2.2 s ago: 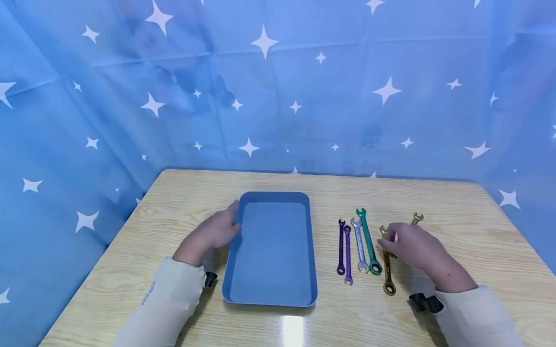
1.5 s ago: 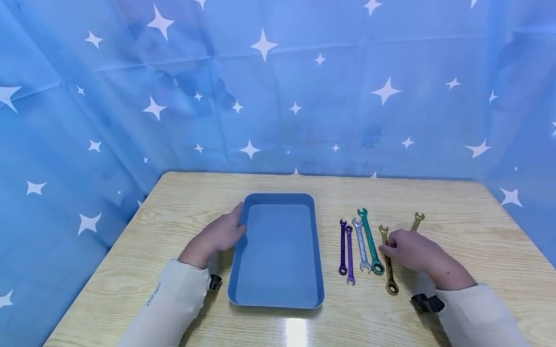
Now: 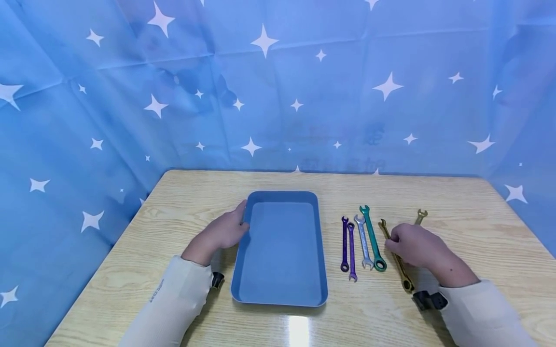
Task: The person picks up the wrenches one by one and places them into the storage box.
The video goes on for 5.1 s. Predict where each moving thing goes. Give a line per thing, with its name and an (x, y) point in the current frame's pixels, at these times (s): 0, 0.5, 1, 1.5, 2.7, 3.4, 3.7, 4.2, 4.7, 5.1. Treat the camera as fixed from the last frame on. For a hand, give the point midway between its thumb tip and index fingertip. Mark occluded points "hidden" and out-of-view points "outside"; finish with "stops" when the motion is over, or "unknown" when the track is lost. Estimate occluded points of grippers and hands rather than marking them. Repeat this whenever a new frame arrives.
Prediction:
blue plastic storage tray: (281, 248) (281, 248) (287, 249) (290, 251) (296, 254) stops
shiny gold ratchet wrench: (396, 256) (390, 247) (383, 242) (374, 239) (350, 246) (320, 249) (305, 251) (296, 254) (293, 249) (293, 249)
left hand: (253, 209) (254, 210) (257, 212) (263, 214) (271, 226) (272, 232) stops
right hand: (400, 248) (390, 241) (383, 234) (376, 230) (355, 241) (325, 245) (312, 248) (303, 252) stops

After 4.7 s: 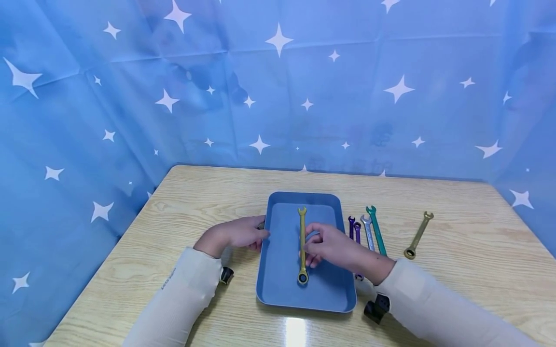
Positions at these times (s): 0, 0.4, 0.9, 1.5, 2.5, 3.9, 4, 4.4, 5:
right hand: (311, 245) (310, 247) (308, 252) (307, 254) (307, 255) (315, 246) (319, 245) (335, 249) (357, 235)

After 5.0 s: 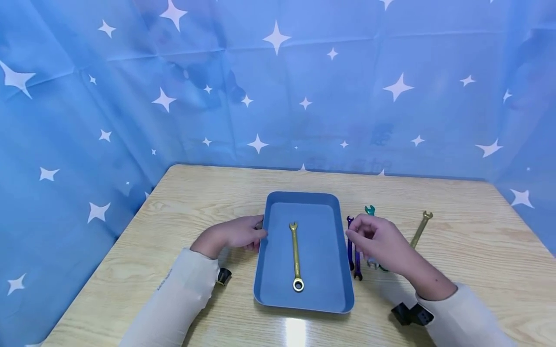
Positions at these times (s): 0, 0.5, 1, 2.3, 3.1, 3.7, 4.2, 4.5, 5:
teal green ratchet wrench: (377, 237) (377, 237) (377, 237) (378, 237) (382, 241) (384, 240) (387, 240) (388, 241) (382, 234)
right hand: (355, 236) (372, 232) (385, 236) (386, 247) (391, 251) (391, 250) (394, 250) (395, 249) (391, 241)

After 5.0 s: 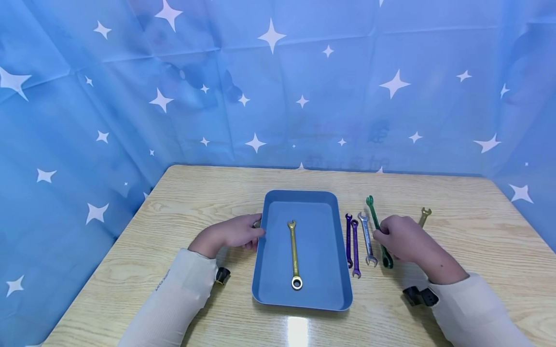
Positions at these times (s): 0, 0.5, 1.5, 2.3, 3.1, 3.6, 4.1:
teal green ratchet wrench: (379, 231) (373, 227) (361, 220) (352, 225) (348, 231) (342, 237) (338, 241)
right hand: (389, 239) (384, 235) (370, 232) (359, 235) (349, 229) (345, 231) (343, 235)

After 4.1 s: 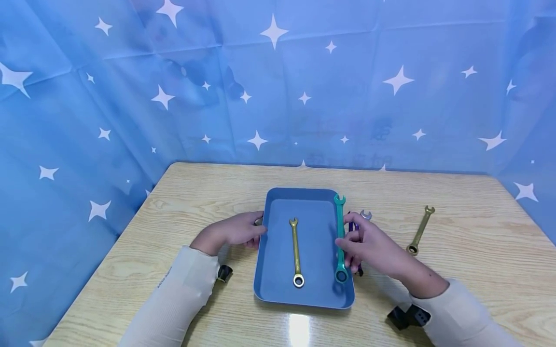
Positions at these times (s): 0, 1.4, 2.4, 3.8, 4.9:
teal green ratchet wrench: (341, 239) (331, 243) (321, 244) (313, 251) (310, 253)
right hand: (345, 234) (336, 237) (325, 241) (315, 248) (312, 247)

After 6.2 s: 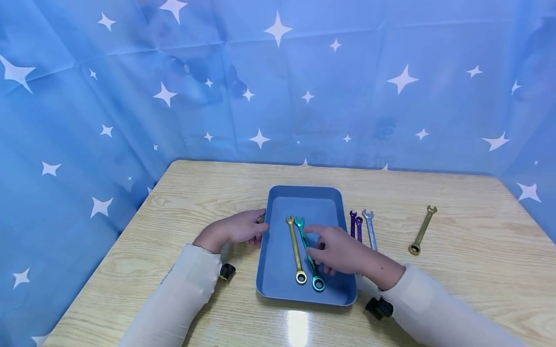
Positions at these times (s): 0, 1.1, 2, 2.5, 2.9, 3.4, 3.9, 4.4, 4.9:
right hand: (311, 241) (360, 220) (366, 241) (368, 245) (369, 246) stops

